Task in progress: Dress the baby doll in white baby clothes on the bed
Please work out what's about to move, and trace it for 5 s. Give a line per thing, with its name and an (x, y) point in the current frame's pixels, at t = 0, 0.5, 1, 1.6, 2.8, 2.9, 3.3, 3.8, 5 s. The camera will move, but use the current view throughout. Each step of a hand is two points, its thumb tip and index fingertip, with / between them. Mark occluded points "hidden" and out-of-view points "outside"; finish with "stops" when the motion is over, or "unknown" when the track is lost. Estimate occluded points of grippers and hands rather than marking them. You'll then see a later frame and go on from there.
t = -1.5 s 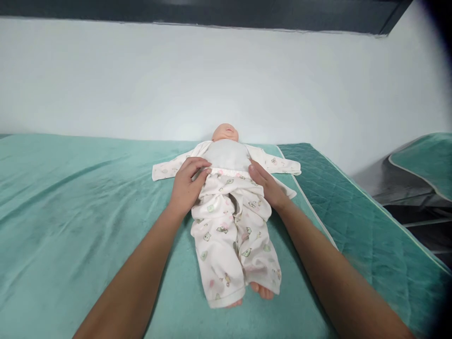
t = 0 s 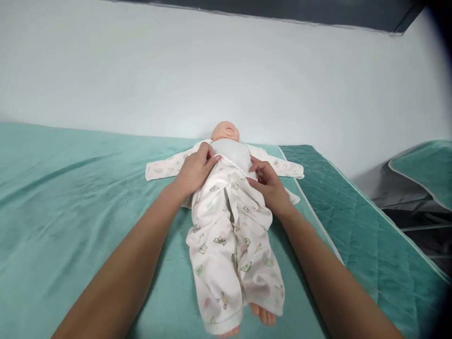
white patterned baby pants: (233, 235) (231, 235) (234, 230) (234, 224) (233, 225) (233, 225) (233, 225) (233, 225) (231, 213)
left hand: (218, 157)/(214, 158) (218, 158)/(215, 162) (213, 154)/(209, 159) (216, 149)/(212, 155) (181, 154)/(189, 162) (182, 157)/(186, 164) (163, 165)/(161, 168) (164, 171)/(169, 163) (215, 146)/(208, 152)
right hand: (247, 179)/(250, 172) (248, 175)/(253, 180) (246, 154)/(251, 159) (247, 153)/(253, 158) (264, 164)/(267, 169) (265, 163)/(269, 167) (284, 163)/(287, 163) (265, 156)/(261, 153) (235, 146)/(240, 152)

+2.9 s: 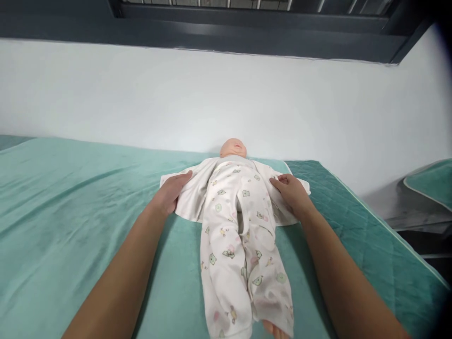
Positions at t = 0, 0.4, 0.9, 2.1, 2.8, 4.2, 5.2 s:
white patterned baby pants: (242, 239) (242, 239) (242, 239) (239, 227) (238, 229) (240, 230) (241, 226)
left hand: (195, 172)/(197, 178) (177, 178)/(175, 181) (178, 184)/(183, 177) (225, 162)/(218, 167) (222, 161)/(225, 161) (217, 192)/(222, 183) unknown
right hand: (273, 179)/(277, 182) (291, 179)/(294, 178) (272, 173)/(268, 170) (244, 162)/(248, 167) (242, 159)/(239, 158) (259, 192)/(255, 183) (255, 196)/(251, 188)

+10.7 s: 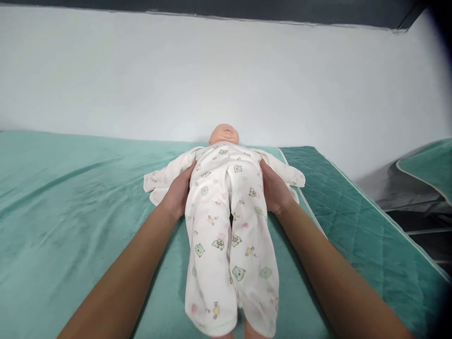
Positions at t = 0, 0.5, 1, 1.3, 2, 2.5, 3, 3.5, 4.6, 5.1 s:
white patterned baby pants: (230, 231) (231, 228) (231, 228) (231, 229) (231, 227) (232, 226) (232, 225) (232, 227) (233, 227) (226, 240)
left hand: (200, 161)/(213, 165) (199, 166)/(200, 165) (199, 164)/(203, 158) (195, 157)/(200, 154) (201, 158)/(203, 162) (203, 154)/(202, 157) (208, 155)/(210, 156) (207, 154)/(204, 157) (194, 191)/(200, 178) (201, 328)/(203, 307)

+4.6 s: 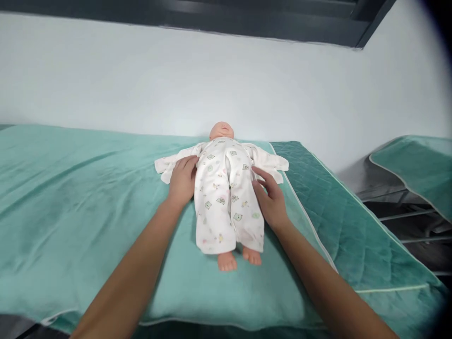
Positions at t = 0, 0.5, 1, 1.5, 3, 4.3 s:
white patterned baby pants: (229, 195) (224, 198) (227, 206) (229, 193) (233, 201) (228, 198)
left hand: (199, 169)/(202, 160) (206, 257)/(207, 244) (196, 268)/(201, 252) (239, 250)/(244, 245) (213, 270)/(217, 271) (221, 155)/(224, 151)
right hand: (256, 182)/(253, 169) (239, 250)/(232, 244) (249, 268)/(242, 267) (260, 251)/(258, 249) (243, 266)/(237, 268) (230, 157)/(231, 158)

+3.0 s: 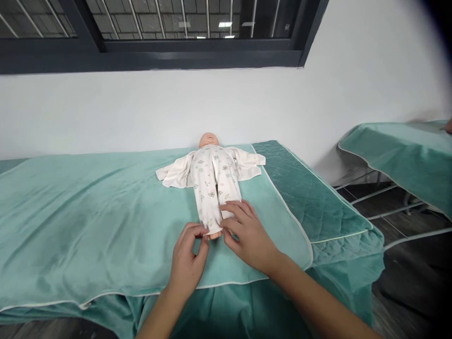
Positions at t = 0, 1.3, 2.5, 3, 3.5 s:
white patterned baby pants: (215, 188) (215, 189) (216, 192) (216, 194) (218, 198)
left hand: (206, 236)/(209, 236) (207, 159)/(209, 156) (194, 158)/(197, 155) (192, 159)/(196, 157) (193, 181)/(194, 183)
right hand: (226, 229)/(222, 231) (214, 160)/(215, 160) (224, 152)/(221, 150) (227, 151)/(224, 151) (238, 176)/(234, 181)

